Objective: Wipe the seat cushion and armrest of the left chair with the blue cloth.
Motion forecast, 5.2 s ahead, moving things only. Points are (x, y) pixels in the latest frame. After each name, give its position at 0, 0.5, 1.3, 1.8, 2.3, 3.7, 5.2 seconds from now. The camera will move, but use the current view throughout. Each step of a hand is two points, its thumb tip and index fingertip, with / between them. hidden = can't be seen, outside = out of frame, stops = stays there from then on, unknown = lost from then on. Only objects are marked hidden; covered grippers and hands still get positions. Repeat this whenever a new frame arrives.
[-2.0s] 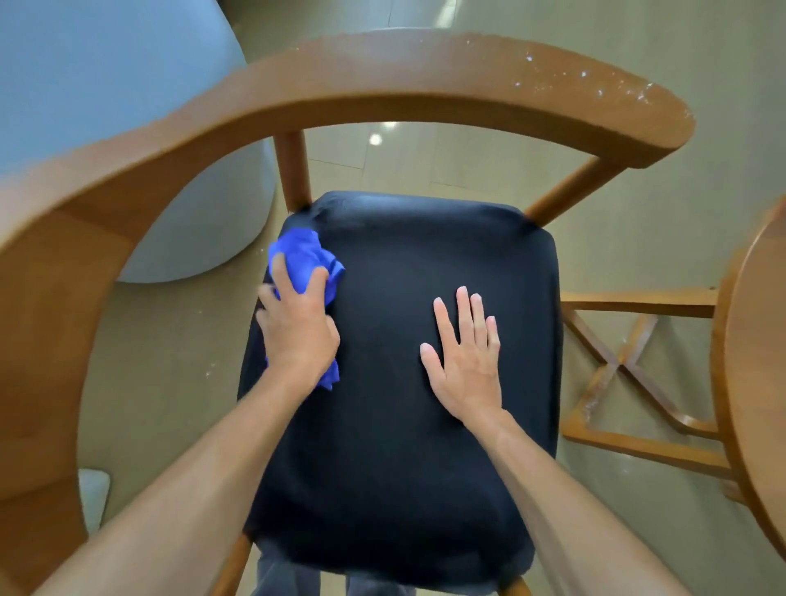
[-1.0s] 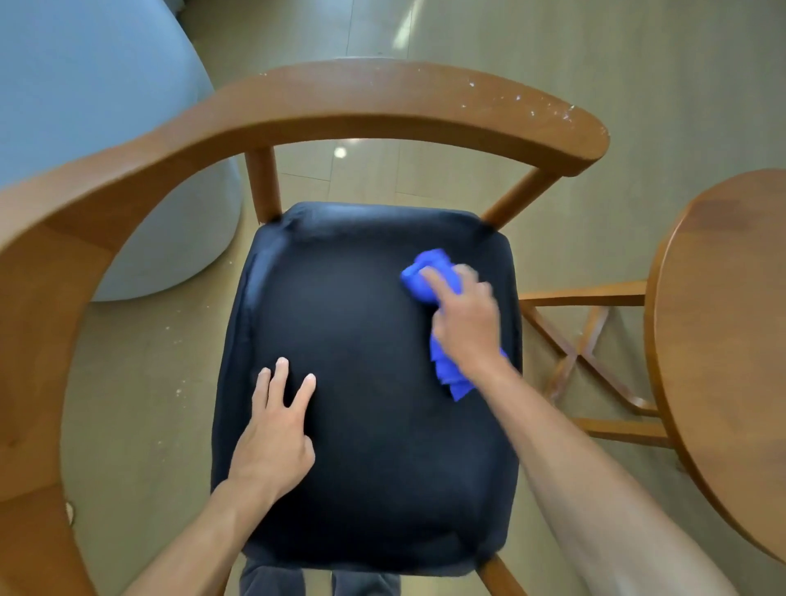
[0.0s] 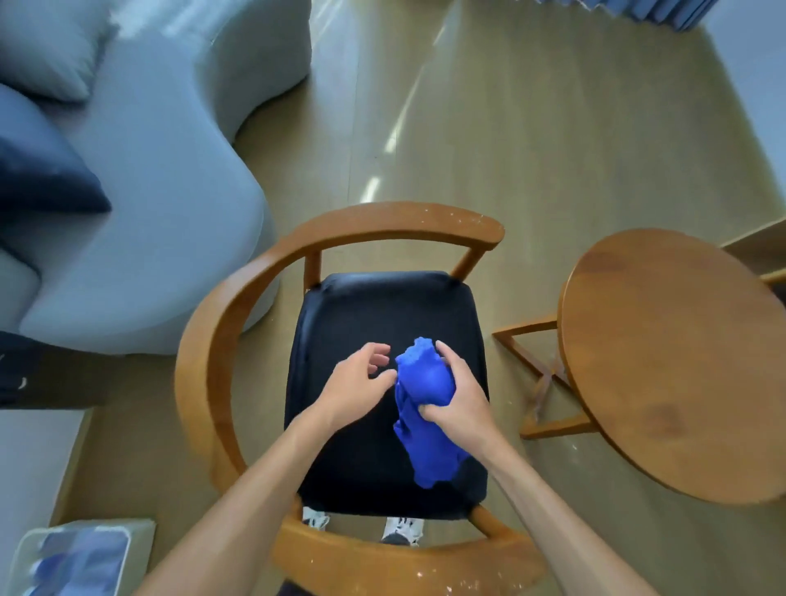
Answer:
blue cloth: (426, 406) (424, 464) (509, 538) outside outside (501, 577) (486, 569)
left hand: (391, 372)/(390, 347) (431, 446)/(467, 338) (535, 366)/(507, 378) (568, 561)/(602, 492) outside/(375, 532) (313, 509)/(301, 500) (309, 509)/(305, 477)
right hand: (422, 407)/(429, 344) (404, 458)/(462, 376) (660, 469)/(743, 471) outside/(663, 505) outside/(386, 521) (499, 562)/(503, 538) (469, 571)/(492, 527)

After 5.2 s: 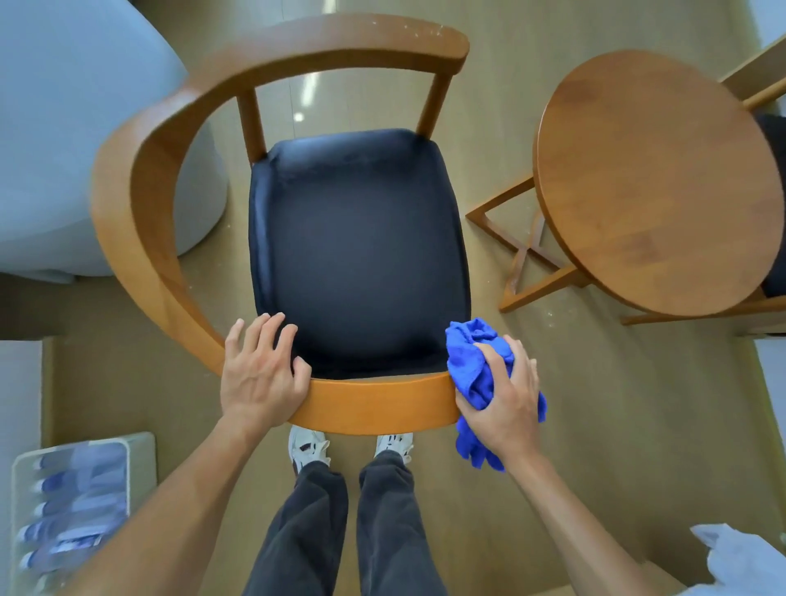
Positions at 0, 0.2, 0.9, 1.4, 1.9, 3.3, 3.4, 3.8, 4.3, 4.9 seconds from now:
blue cloth: (476, 381) (395, 391) (170, 304) (142, 283) (122, 232) (234, 51) (273, 36) (495, 68) (266, 33) (356, 19)
left hand: (292, 357)/(283, 334) (294, 358)/(285, 338) (155, 340)/(177, 314) (183, 299)/(177, 264) (161, 257)/(161, 225) (197, 90)/(167, 78) (216, 79)/(188, 68) (232, 64)/(201, 66) (229, 69)/(199, 71) (237, 77)/(200, 74)
right hand: (460, 387)/(479, 346) (370, 419)/(391, 374) (155, 364)/(189, 300) (268, 359)/(269, 376) (266, 363)/(271, 374) (258, 89)/(249, 32) (285, 58)/(280, 1) (497, 33)/(500, 35) (270, 49)/(279, 14) (341, 17)/outside

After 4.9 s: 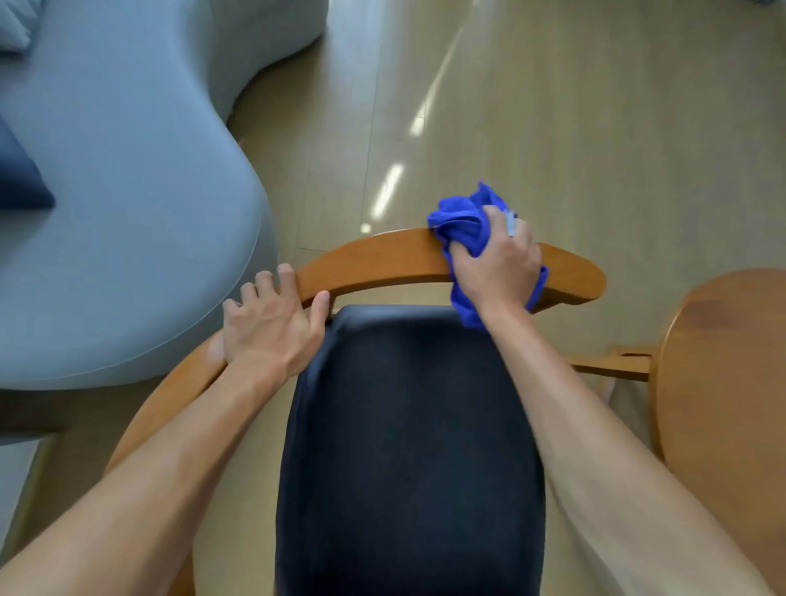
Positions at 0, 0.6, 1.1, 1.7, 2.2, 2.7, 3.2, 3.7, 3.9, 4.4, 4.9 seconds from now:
blue cloth: (473, 240) (575, 288) (338, 251) (571, 412) (513, 442) (409, 458) (525, 382) (425, 420) (442, 341) (302, 480) (303, 580)
left hand: (321, 293)/(280, 275) (314, 315)/(281, 279) (309, 328)/(279, 292) (315, 318)/(282, 280) (310, 318)/(280, 281) (306, 317)/(274, 280) (302, 315)/(275, 279) (309, 316)/(276, 277) (308, 314)/(278, 274) (304, 319)/(278, 274) (303, 319)/(276, 277)
right hand: (456, 239)/(485, 214) (571, 254)/(583, 247) (340, 269)/(356, 232) (571, 377)/(570, 387) (514, 410)/(522, 404) (388, 519)/(410, 464) (525, 372)/(542, 360) (447, 434)/(432, 396) (438, 343)/(457, 321) (328, 485)/(301, 471) outside

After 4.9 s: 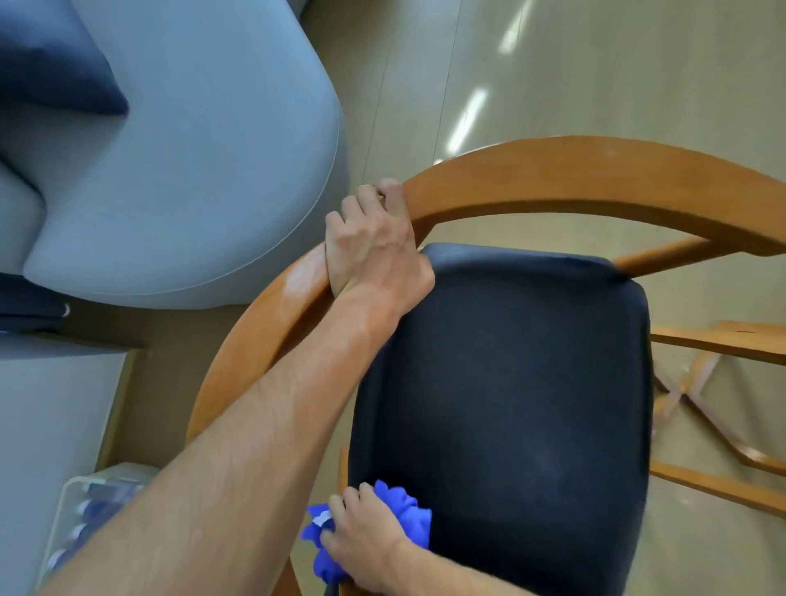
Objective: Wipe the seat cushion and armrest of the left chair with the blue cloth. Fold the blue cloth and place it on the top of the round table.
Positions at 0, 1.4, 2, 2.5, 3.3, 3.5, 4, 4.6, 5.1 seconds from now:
left hand: (400, 248)/(372, 194) outside unknown

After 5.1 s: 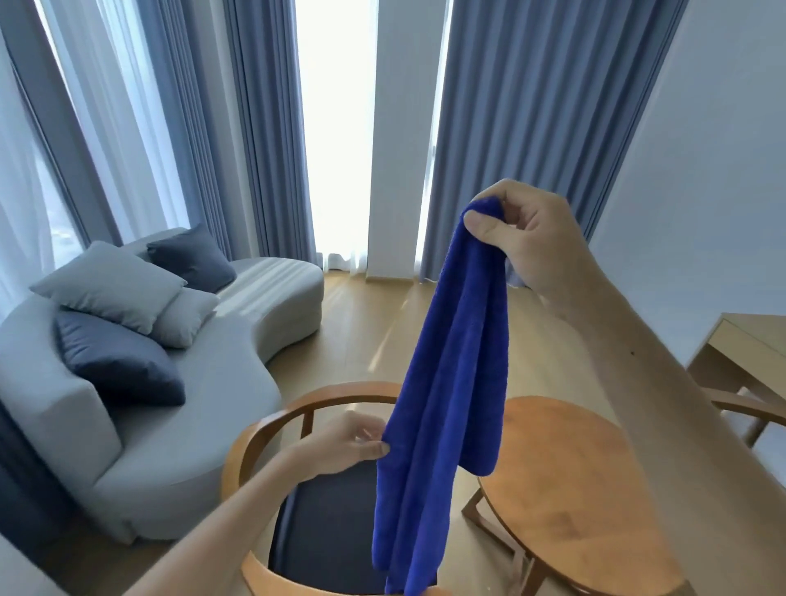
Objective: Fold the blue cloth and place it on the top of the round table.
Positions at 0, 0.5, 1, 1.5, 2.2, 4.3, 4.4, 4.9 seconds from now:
blue cloth: (442, 399) (482, 427) (384, 457) (363, 464) (345, 459) (342, 432) (347, 434) (363, 426)
left hand: (390, 444)/(402, 445) (379, 421)/(373, 421) (352, 330)/(344, 320) (329, 340)/(323, 345) (327, 354)/(322, 356) (281, 333)/(298, 340) (276, 340)/(286, 342) (256, 338)/(262, 339)
right hand: (468, 217)/(464, 223) (599, 260)/(602, 260) (480, 446)/(471, 446) (379, 456)/(373, 457) (366, 413)/(353, 417) (425, 440)/(421, 446) (449, 441)/(432, 434) (479, 404)/(461, 418)

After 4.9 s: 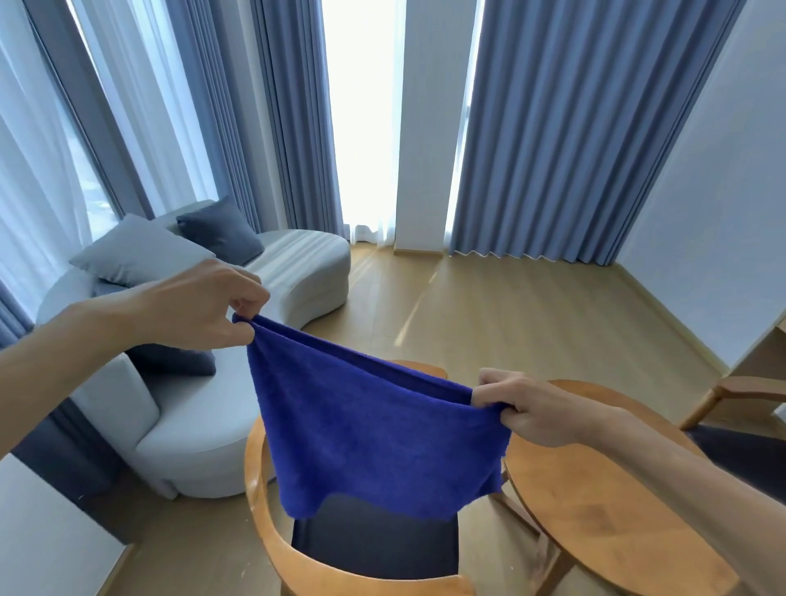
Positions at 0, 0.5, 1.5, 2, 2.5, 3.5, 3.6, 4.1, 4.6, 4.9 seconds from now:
blue cloth: (375, 430) (369, 430) (360, 398) (356, 391) (373, 396) (370, 395) (369, 414) (358, 412) (362, 421) (358, 412)
left hand: (255, 328)/(261, 329) (243, 324)/(253, 327) (208, 295)/(207, 291) (206, 282)/(205, 276) (235, 323)/(184, 303) (248, 307)/(255, 309) (258, 318)/(255, 318) (244, 308)/(251, 310) (247, 301)/(249, 304) (245, 291)/(247, 289)
right hand: (511, 406)/(489, 424) (481, 416)/(503, 420) (507, 367)/(503, 376) (512, 371)/(521, 392) (521, 336)/(504, 332) (535, 357)/(521, 372) (533, 362)/(523, 373) (513, 382)/(502, 386) (526, 398)/(535, 411) (516, 390)/(502, 404)

